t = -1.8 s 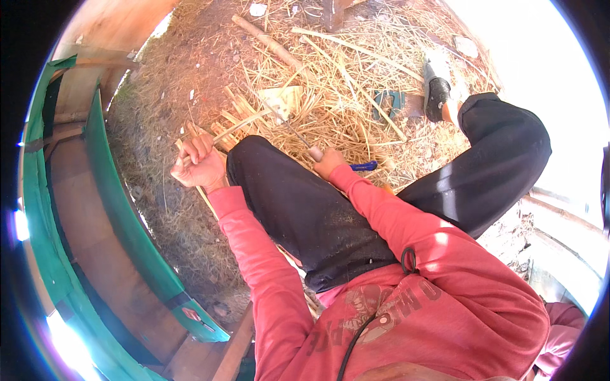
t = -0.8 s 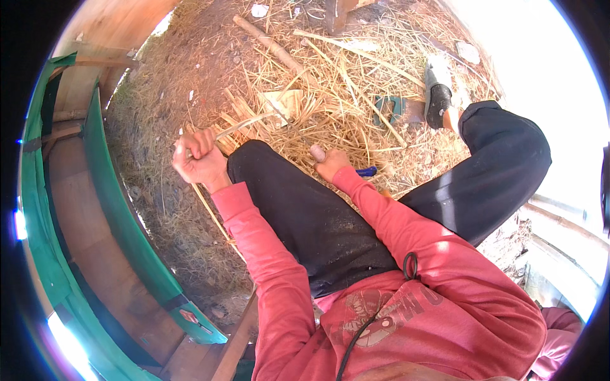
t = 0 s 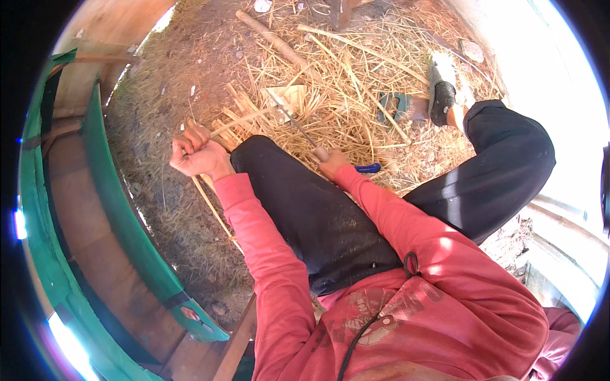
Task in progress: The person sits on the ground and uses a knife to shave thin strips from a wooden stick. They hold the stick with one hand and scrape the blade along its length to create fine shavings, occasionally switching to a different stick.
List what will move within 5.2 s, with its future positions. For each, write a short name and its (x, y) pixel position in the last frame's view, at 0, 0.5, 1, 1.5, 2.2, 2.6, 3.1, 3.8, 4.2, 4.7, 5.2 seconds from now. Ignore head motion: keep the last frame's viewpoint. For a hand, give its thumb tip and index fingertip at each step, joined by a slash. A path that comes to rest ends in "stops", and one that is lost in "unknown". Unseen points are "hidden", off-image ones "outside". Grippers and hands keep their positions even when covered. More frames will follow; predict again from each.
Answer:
long knife with pale handle: (298, 129) (308, 136) (317, 137) (290, 92) (295, 100) (288, 91) (285, 93) (308, 128) (288, 84) (286, 94) (289, 86)
thin flat bamboo stick: (230, 125) (231, 130) (224, 133) (223, 137) (222, 141) (221, 140) (221, 145) (221, 136) (225, 127) (219, 130) (211, 145)
left hand: (177, 145)/(190, 151) (182, 156)/(195, 162) (183, 156)/(200, 160) (191, 146)/(207, 152) (186, 152)/(201, 158) (183, 151)/(200, 155) (186, 157)/(205, 161) (184, 141)/(200, 147) (197, 128)/(206, 139) (185, 134)/(199, 144) (177, 163)/(191, 167)
right hand: (316, 159)/(324, 159) (323, 162)/(332, 155) (329, 165)/(330, 159) (316, 148)/(327, 147) (320, 153)/(329, 152) (315, 150)/(326, 150) (315, 153)/(325, 154) (329, 159)/(339, 152) (314, 153)/(322, 154) (315, 155)/(324, 158) (307, 156)/(317, 159)

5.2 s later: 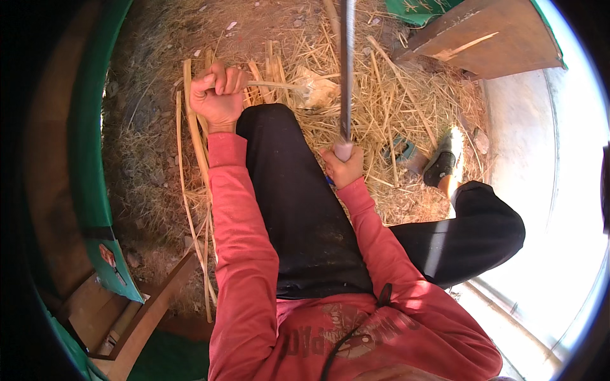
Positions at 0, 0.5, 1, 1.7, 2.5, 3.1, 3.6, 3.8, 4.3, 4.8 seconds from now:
long knife with pale handle: (347, 81) (376, 78) (362, 76) (323, 123) (328, 80) (325, 95) (325, 105) (321, 87) (311, 84) (317, 89)
thin flat bamboo stick: (255, 83) (261, 83) (261, 82) (277, 91) (273, 91) (260, 91) (277, 83) (278, 83) (270, 85) (272, 83)
left hand: (207, 77)/(215, 92) (218, 75)/(224, 89) (216, 72)/(223, 88) (227, 90)/(232, 103) (217, 93)/(225, 101) (198, 96)/(207, 103) (224, 72)/(229, 83) (214, 71)/(221, 82) (204, 79)/(211, 88) (214, 70)/(222, 81)
right hand: (323, 152)/(329, 159) (340, 143)/(345, 146) (328, 151)/(334, 157) (323, 170)/(331, 167) (319, 156)/(322, 158) (319, 157)/(323, 160) (321, 152)/(327, 154) (319, 152)/(323, 155) (316, 152)/(321, 148) (317, 149)/(320, 149)

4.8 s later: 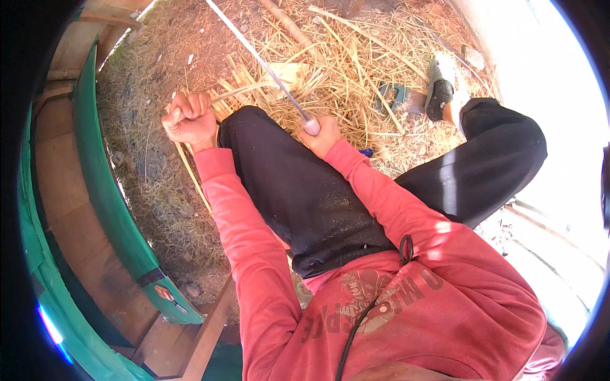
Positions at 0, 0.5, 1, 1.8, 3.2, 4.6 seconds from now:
long knife with pale handle: (274, 78) (305, 105) (295, 83) (303, 107) (298, 107) (296, 115)
thin flat bamboo stick: (224, 96) (229, 85) (232, 75) (227, 69) (221, 87) (217, 99)
left hand: (172, 112)/(184, 116) (167, 90)/(183, 93) (173, 71)/(175, 57) (174, 49)/(183, 49) (157, 90)/(172, 95) (155, 107)/(170, 111)
right hand: (299, 130)/(304, 129) (322, 140)/(329, 136) (311, 127)/(319, 119) (318, 141)/(327, 139) (314, 143)/(314, 140) (315, 141)/(321, 136)

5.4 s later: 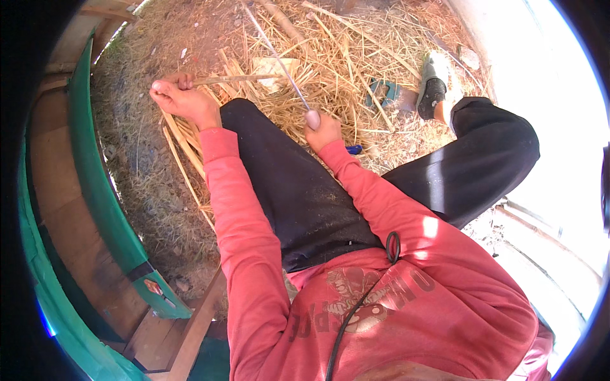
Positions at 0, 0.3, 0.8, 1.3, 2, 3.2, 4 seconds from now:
long knife with pale handle: (288, 75) (297, 92) (316, 73) (293, 99) (273, 78) (295, 106) (320, 110)
left hand: (155, 84)/(173, 89) (159, 92)/(177, 96) (160, 91)/(179, 95) (154, 94)/(169, 99) (153, 90)/(170, 91) (152, 77)/(169, 80) (70, 134)/(79, 127)
right hand: (307, 124)/(312, 120) (315, 127)/(319, 127) (320, 119)/(326, 118) (314, 134)/(320, 129) (305, 125)/(309, 125) (315, 137)/(320, 132) (354, 55)/(318, 68)

